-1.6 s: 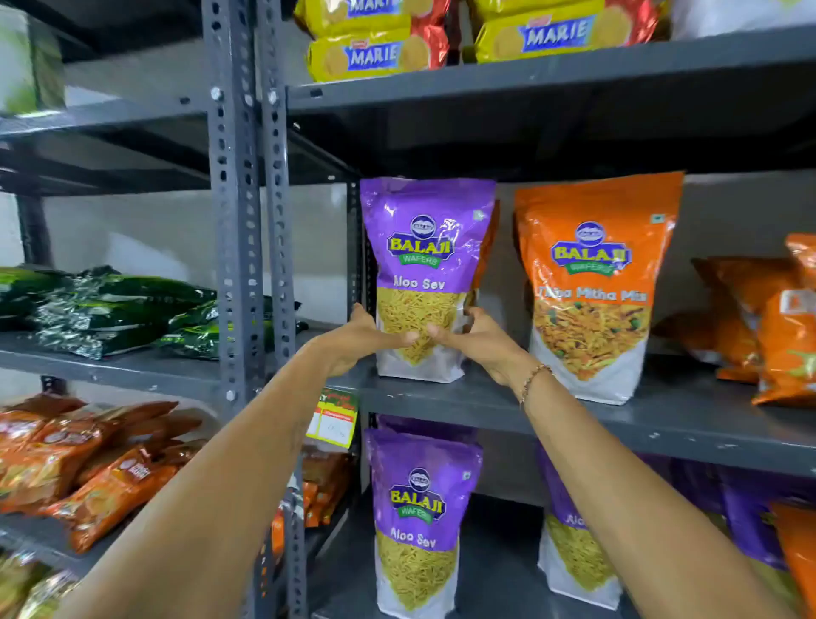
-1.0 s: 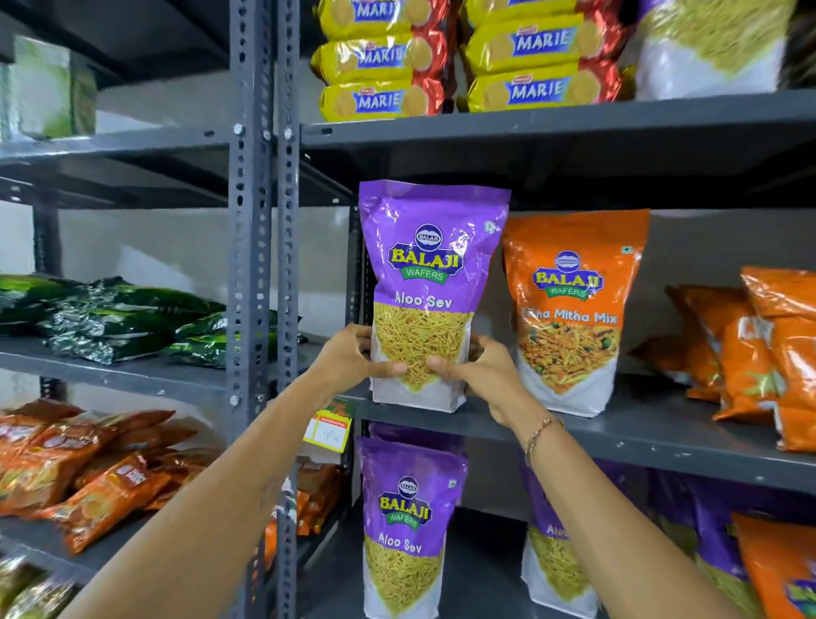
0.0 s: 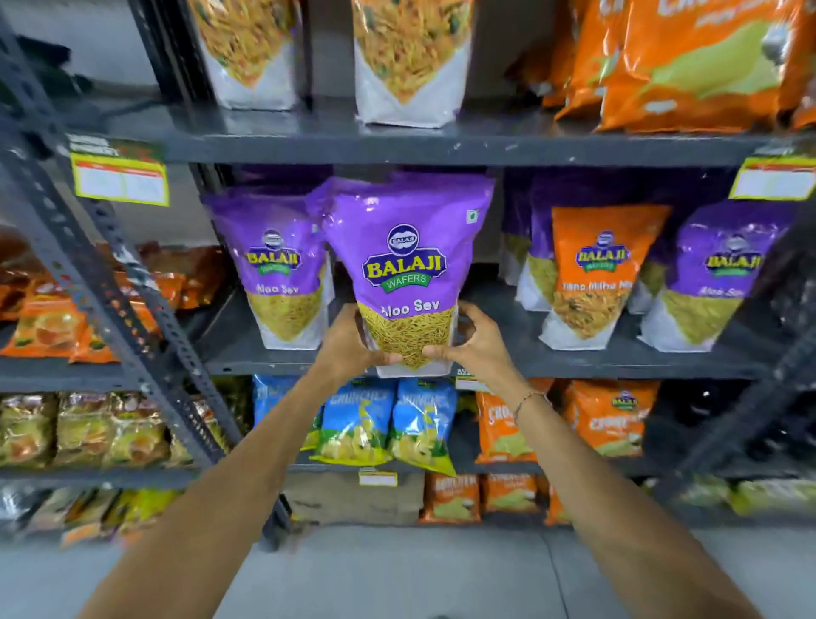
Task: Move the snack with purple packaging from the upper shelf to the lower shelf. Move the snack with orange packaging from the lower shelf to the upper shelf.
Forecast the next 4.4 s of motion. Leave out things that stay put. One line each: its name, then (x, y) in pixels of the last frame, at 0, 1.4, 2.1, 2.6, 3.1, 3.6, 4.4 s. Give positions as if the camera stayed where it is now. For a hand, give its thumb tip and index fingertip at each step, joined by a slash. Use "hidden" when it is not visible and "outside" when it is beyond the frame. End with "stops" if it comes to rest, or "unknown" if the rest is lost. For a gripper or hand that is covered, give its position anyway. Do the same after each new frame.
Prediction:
purple Balaji Aloo Sev pouch: (407, 283) (438, 269) stops
orange Balaji Tikha Mitha Mix pouch: (597, 277) (597, 277) (597, 277) (582, 280) (580, 294) (553, 179) outside
left hand: (406, 364)/(371, 318) (427, 343)/(397, 326) (553, 327)/(533, 310) (588, 329)/(559, 307) (565, 344)/(539, 352) (497, 282)/(500, 262) (193, 40)/(193, 43)
right hand: (426, 354)/(443, 313) (467, 333)/(477, 307) (606, 344)/(607, 335) (591, 339)/(599, 316) (592, 359)/(604, 335) (559, 301)/(581, 258) (255, 48)/(301, 77)

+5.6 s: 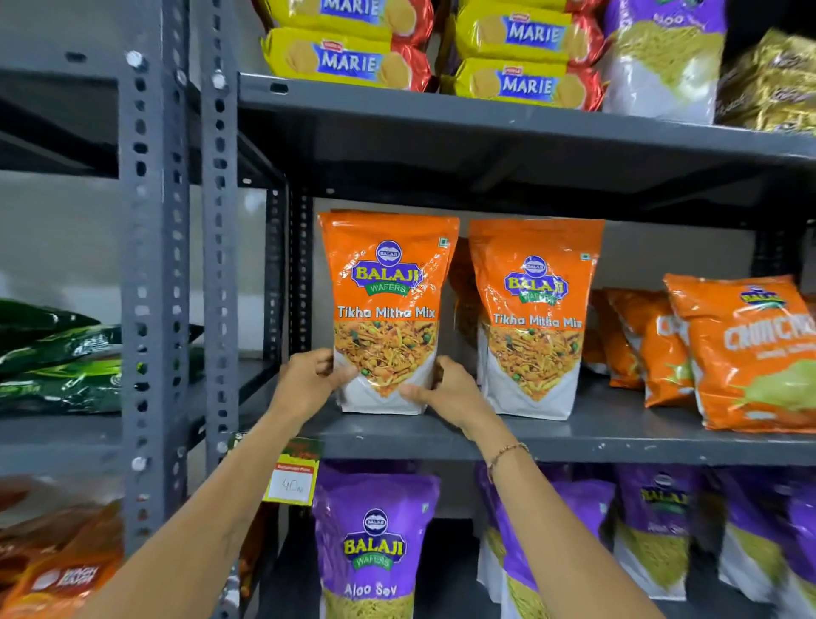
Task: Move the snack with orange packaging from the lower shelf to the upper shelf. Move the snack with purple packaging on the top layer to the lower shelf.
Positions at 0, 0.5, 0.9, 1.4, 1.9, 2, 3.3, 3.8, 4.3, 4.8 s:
orange Balaji Tikha Mitha Mix pouch: (386, 310) (386, 310) (362, 331) (362, 331) (362, 331) (362, 331) (362, 331) (362, 331) (362, 331) hidden
purple Balaji Aloo Sev pouch: (663, 46) (663, 46) (663, 46) (663, 46) (681, 29) (681, 30) outside (815, 448) (735, 575) (695, 552)
left hand: (358, 367)/(348, 371) (351, 368)/(330, 349) (511, 281)/(500, 289) (671, 122)/(662, 110) (682, 66)/(638, 86) (687, 62)/(630, 92) outside/(799, 305) outside/(742, 544) outside outside/(656, 586)
right hand: (393, 384)/(431, 357) (406, 382)/(432, 359) (547, 291)/(539, 294) (756, 102)/(752, 93) (698, 80)/(720, 102) (703, 79)/(734, 95) outside outside outside outside/(719, 591)

